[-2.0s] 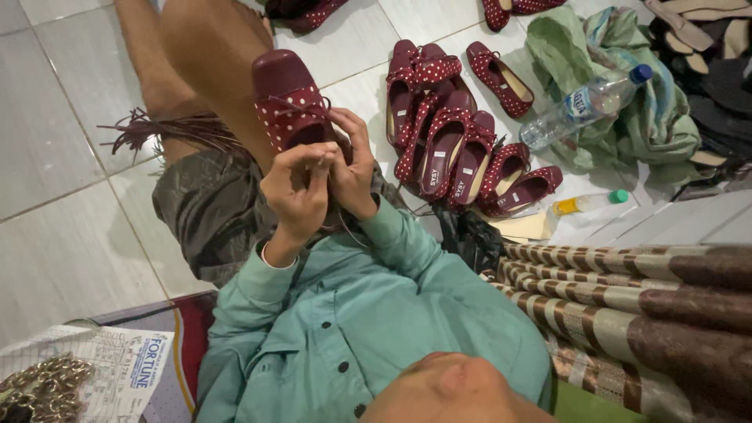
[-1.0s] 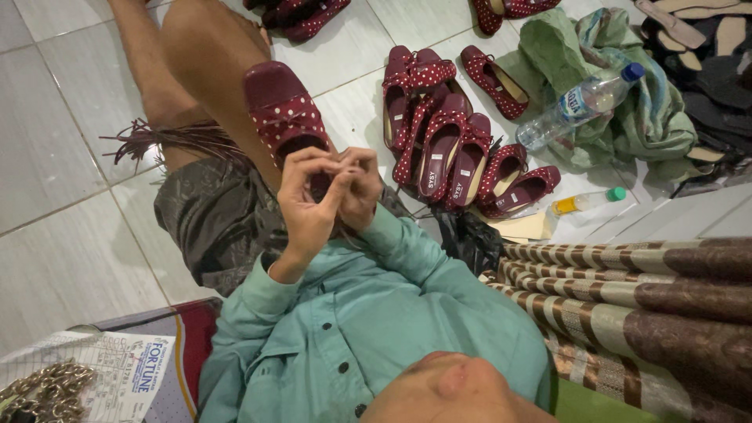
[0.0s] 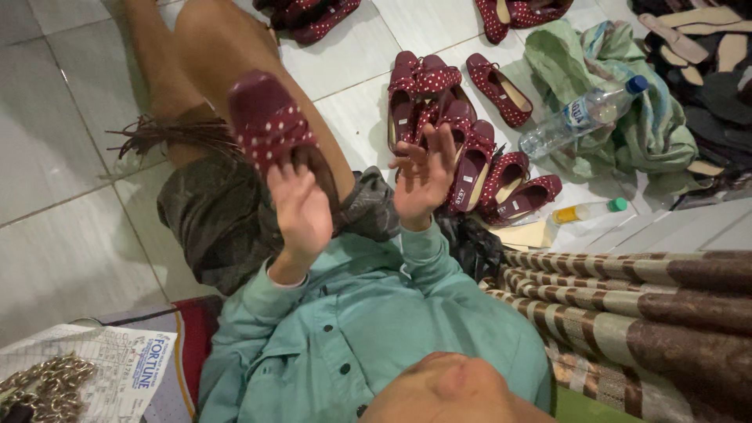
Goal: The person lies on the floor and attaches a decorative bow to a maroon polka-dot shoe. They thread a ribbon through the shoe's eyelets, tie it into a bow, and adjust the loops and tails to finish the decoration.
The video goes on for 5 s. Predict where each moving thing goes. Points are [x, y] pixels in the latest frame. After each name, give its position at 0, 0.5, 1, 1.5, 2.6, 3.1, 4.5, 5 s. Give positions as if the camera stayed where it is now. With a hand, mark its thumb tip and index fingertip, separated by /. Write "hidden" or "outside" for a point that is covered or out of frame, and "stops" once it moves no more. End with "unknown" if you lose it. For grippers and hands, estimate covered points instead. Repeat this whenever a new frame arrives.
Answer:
maroon polka-dot shoe: [276, 133] [280, 125] [306, 137] [301, 137] [315, 141] [333, 129] [405, 110] [405, 110]
thin maroon ribbon: [390, 139] [385, 116] [380, 92] [378, 169] hidden hidden hidden [409, 193]
left hand: [314, 179]/[276, 134] [315, 172]/[287, 125] [325, 188]/[303, 134] [307, 165]/[298, 137] [346, 176]/[338, 150] [340, 167]/[344, 128] [321, 104]/[327, 95] unknown
right hand: [448, 160]/[448, 125] [426, 152]/[410, 136] [405, 144]/[405, 120] [420, 136]/[400, 137] [376, 155]/[373, 131] [363, 176]/[374, 138] [390, 192]/[391, 175] [403, 183]/[405, 181]

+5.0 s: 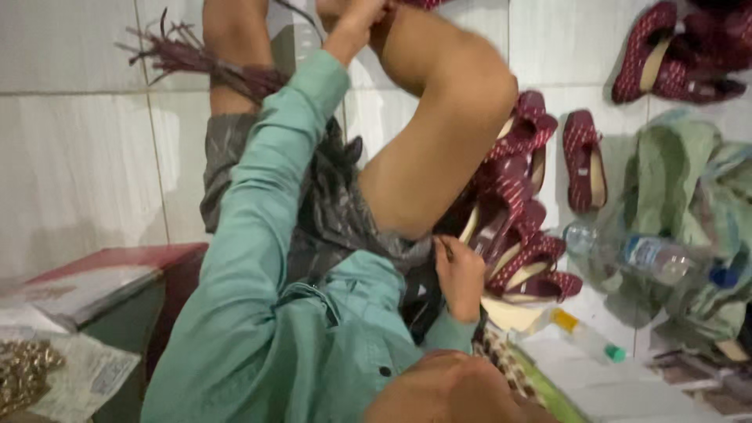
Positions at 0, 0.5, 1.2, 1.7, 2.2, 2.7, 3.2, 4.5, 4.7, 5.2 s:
maroon polka-dot shoe: hidden hidden [275, 350] [265, 296] [306, 274] [316, 283] [285, 286] [283, 303] [290, 298] [320, 261]
thin maroon ribbon: [447, 248] [432, 250] [351, 293] [314, 303] [366, 257] [368, 277] [372, 265] hidden hidden [409, 352]
right hand: [441, 235]/[443, 231] [460, 255]/[449, 247] [364, 308]/[356, 312] [310, 307]/[305, 304] [355, 286]/[345, 282] [372, 298]/[358, 290] [392, 286]/[373, 277] [538, 257]/[537, 239] [474, 250]/[464, 234] [384, 332]/[393, 332]

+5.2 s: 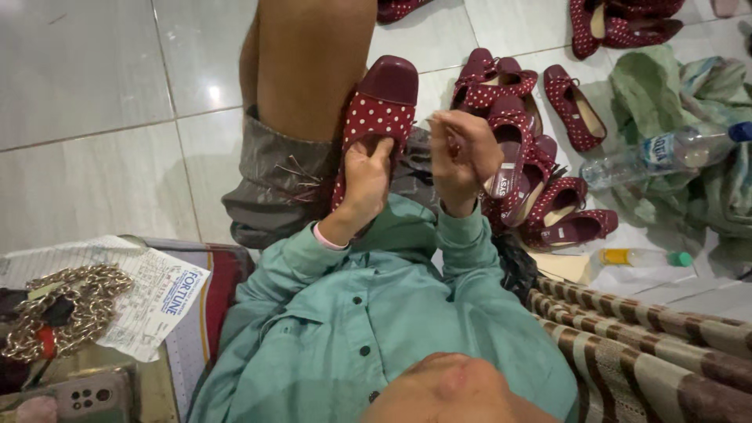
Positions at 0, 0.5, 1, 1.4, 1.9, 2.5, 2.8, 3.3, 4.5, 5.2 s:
thin maroon ribbon: [452, 139] [427, 150] [435, 149] [425, 162] [402, 119] [415, 111] [438, 111] [439, 119] [440, 113] [455, 137]
left hand: [387, 136]/[386, 120] [387, 135]/[391, 125] [385, 135]/[388, 123] [377, 134]/[383, 126] [374, 134]/[382, 127] [379, 127]/[382, 120] [381, 129]/[385, 124] [383, 130]/[387, 128] [385, 124]/[390, 106] [371, 144]/[374, 124]
right hand: [434, 121]/[442, 113] [395, 121]/[405, 109] [394, 118]/[405, 106] [390, 119]/[396, 95] [389, 119]/[395, 107] [393, 107]/[403, 93] [398, 103]/[405, 95] [400, 96]/[405, 93] [403, 99]/[409, 94] [395, 118]/[400, 113]

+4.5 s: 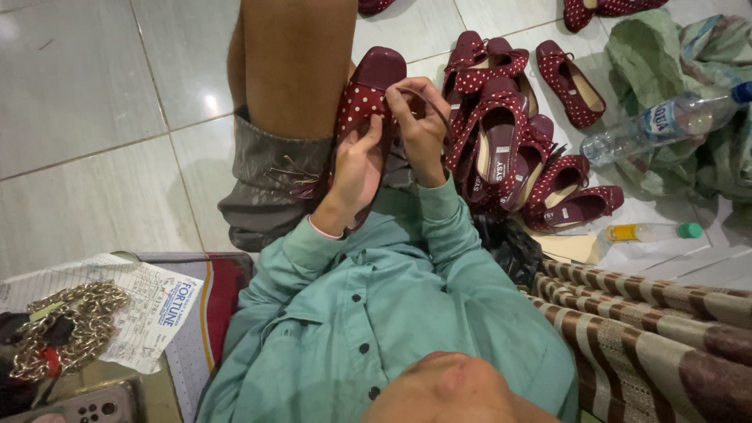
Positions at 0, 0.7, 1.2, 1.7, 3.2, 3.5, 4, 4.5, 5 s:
maroon polka-dot shoe: [367, 113] [360, 117] [356, 125] [359, 140] [343, 148] [344, 147] [339, 148] [335, 148] [350, 148]
thin maroon ribbon: [428, 103] [442, 127] [412, 89] [413, 85] [395, 115] [388, 109] [383, 126] [405, 145] [427, 107]
left hand: [374, 119]/[377, 101] [361, 141]/[363, 120] [363, 147]/[372, 129] [368, 117]/[371, 101] [347, 122]/[368, 109] [352, 124]/[371, 113] [356, 111]/[360, 99] [351, 111]/[345, 97] [363, 135]/[369, 128]
right hand: [390, 93]/[395, 87] [380, 112]/[384, 107] [373, 108]/[378, 105] [375, 108]/[377, 109] [408, 116]/[396, 130] [406, 115]/[390, 125] [405, 135]/[393, 143] [448, 208]/[446, 197] [438, 187]/[439, 177]

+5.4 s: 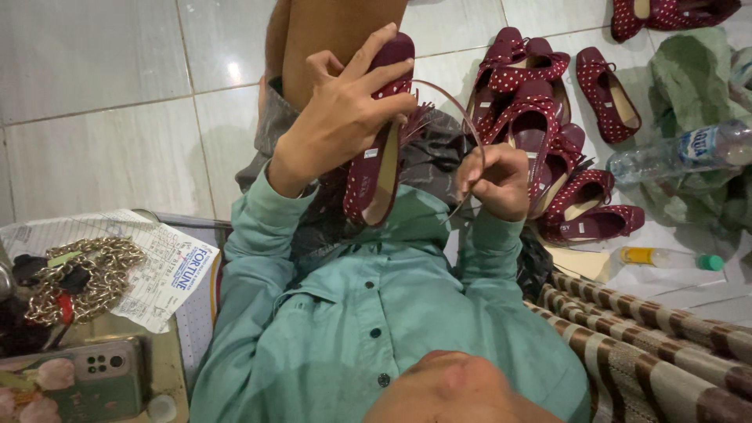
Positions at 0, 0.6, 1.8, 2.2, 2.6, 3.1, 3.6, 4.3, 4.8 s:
thin maroon ribbon: [461, 108] [457, 109] [427, 110] [432, 107] [425, 105] [436, 105] [435, 107] [413, 105] [429, 122]
left hand: [388, 112]/[408, 111] [397, 107]/[413, 102] [417, 86]/[409, 73] [420, 88]/[412, 73] [417, 86]/[411, 74] [416, 88]/[410, 74] [407, 80]/[407, 66] [403, 79]/[400, 68] [399, 76]/[392, 66]
right hand: [477, 187]/[473, 177] [470, 181]/[467, 172] [393, 129]/[402, 135] [393, 113]/[400, 116] [383, 117]/[388, 119] [390, 106]/[396, 111] [408, 96]/[433, 64] [419, 115]/[417, 115] [510, 160]/[497, 167]

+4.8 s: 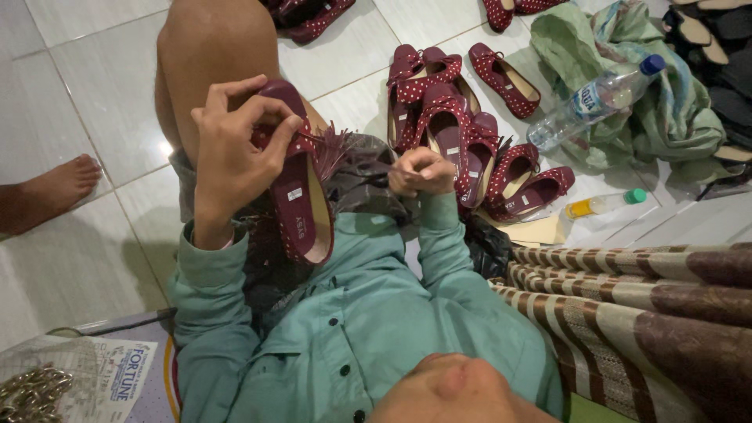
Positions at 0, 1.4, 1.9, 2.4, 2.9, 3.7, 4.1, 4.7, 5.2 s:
thin maroon ribbon: [347, 153] [346, 145] [346, 145] [341, 140] [344, 137] [340, 132] [337, 122] [328, 124] [328, 137]
left hand: [295, 124]/[286, 117] [289, 116]/[279, 116] [289, 124]/[274, 99] [278, 141]/[270, 124] [280, 138]/[279, 115] [283, 136]/[277, 121] [289, 132]/[273, 127] [280, 124]/[266, 124] [272, 120]/[266, 121]
right hand: [427, 168]/[420, 176] [316, 148]/[318, 145] [325, 145]/[323, 142] [316, 147]/[321, 128] [312, 140]/[314, 139] [300, 130]/[303, 121] [312, 118]/[309, 128] [364, 98]/[353, 93] [310, 136]/[309, 125]

